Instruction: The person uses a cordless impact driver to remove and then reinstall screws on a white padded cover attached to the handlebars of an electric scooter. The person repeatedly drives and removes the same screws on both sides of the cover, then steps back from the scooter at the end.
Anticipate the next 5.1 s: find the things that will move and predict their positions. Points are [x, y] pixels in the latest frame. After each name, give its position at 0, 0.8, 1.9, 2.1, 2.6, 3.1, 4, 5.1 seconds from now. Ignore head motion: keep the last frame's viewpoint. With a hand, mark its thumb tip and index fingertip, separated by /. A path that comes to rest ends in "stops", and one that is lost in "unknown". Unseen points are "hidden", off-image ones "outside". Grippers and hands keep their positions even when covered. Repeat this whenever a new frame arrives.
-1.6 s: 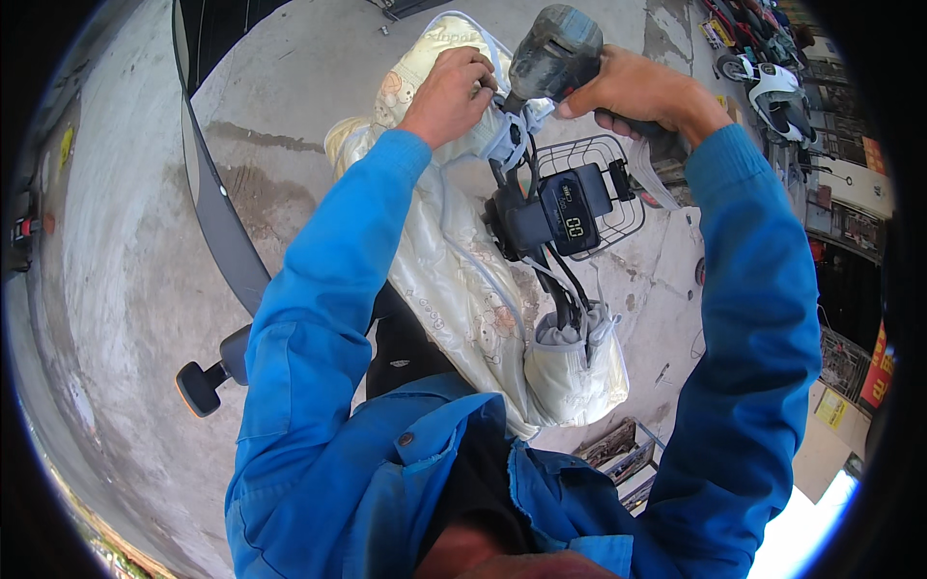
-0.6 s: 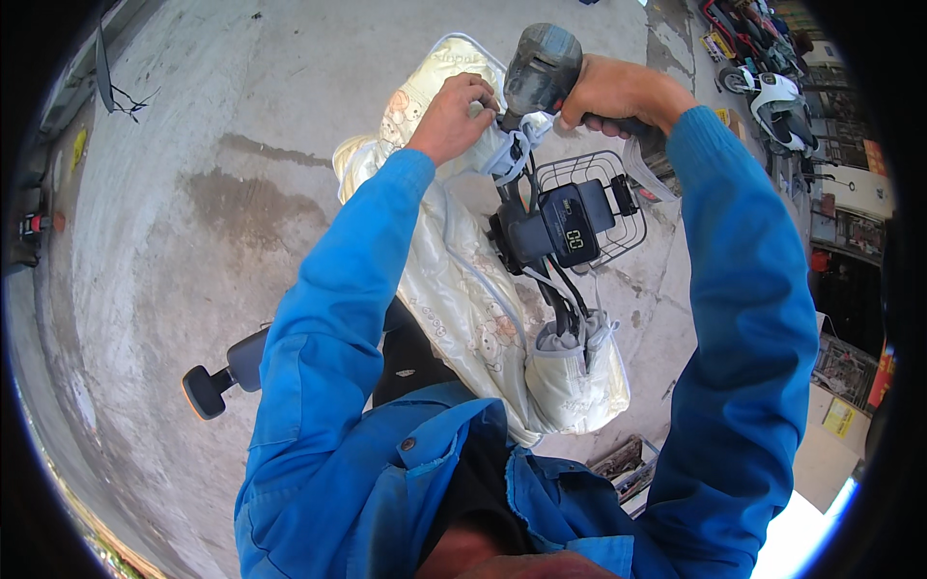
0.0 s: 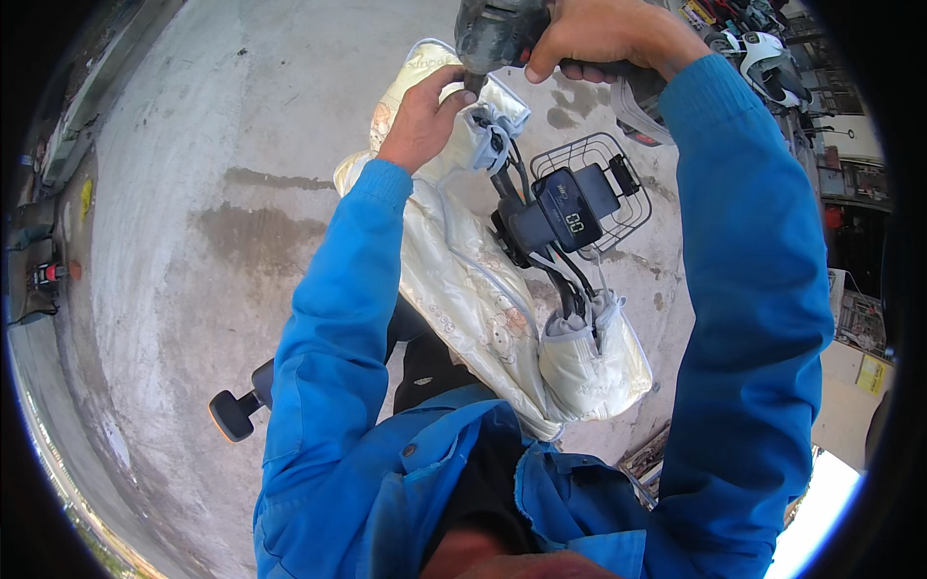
grey cordless impact driver: [510, 29] [730, 440] [710, 471] [740, 442] [727, 279] [689, 207] [615, 143] [535, 73]
left hand: [469, 97]/[472, 73] [485, 118]/[468, 109] [464, 122]/[463, 113] [469, 126]/[467, 117] [475, 123]/[465, 122] [487, 133]/[472, 123] [481, 139]/[476, 114] [490, 142]/[488, 117]
right hand: [532, 80]/[550, 76] [700, 452]/[700, 430] [684, 482]/[687, 459] [702, 459]/[708, 431] [683, 305]/[687, 272] [650, 242]/[650, 217] [577, 173]/[585, 171] [545, 118]/[546, 98]

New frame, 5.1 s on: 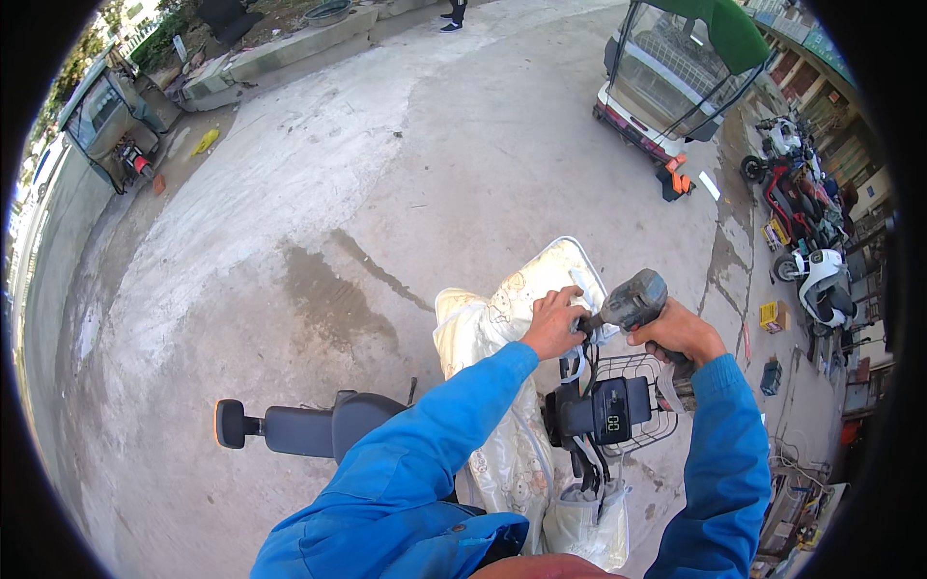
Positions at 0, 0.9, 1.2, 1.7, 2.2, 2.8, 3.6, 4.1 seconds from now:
grey cordless impact driver: [637, 304] [623, 290] [619, 289] [685, 305] outside outside outside outside
small dark bolt: hidden hidden hidden hidden [575, 528] outside hidden hidden
left hand: [580, 339]/[586, 319] [580, 341]/[585, 320] [579, 339]/[584, 321] [593, 312]/[601, 292] [577, 534]/[586, 527] outside outside outside
right hand: [631, 341]/[637, 325] [635, 326]/[636, 318] [637, 326]/[637, 316] [672, 349]/[674, 329] outside outside outside outside

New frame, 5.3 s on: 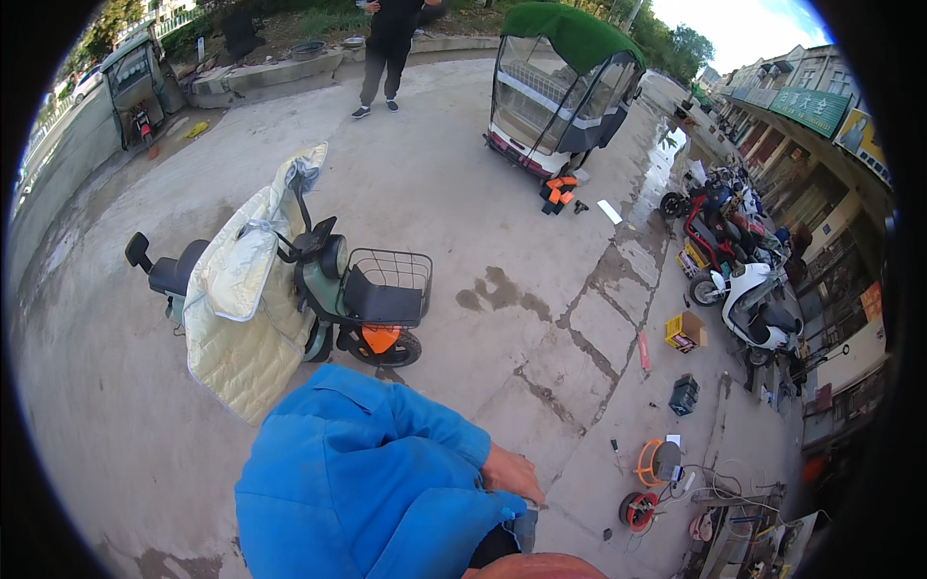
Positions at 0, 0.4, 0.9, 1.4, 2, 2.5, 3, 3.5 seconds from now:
grey cordless impact driver: [523, 527] [543, 484] [555, 468] [522, 475] [497, 513] [486, 494] [480, 459] [492, 485]
left hand: [501, 509]/[528, 507] [520, 473]/[546, 466] [532, 463]/[551, 450] [500, 464]/[525, 454] [509, 486]/[528, 476] [474, 460]/[486, 451] [477, 414]/[464, 407] [513, 443]/[500, 434]
right hand: [519, 480]/[518, 476] [538, 465]/[534, 462] [546, 470]/[545, 460] [510, 476]/[515, 466] [485, 507]/[495, 501] [474, 492]/[494, 478] [466, 459]/[475, 437] [471, 476]/[482, 467]

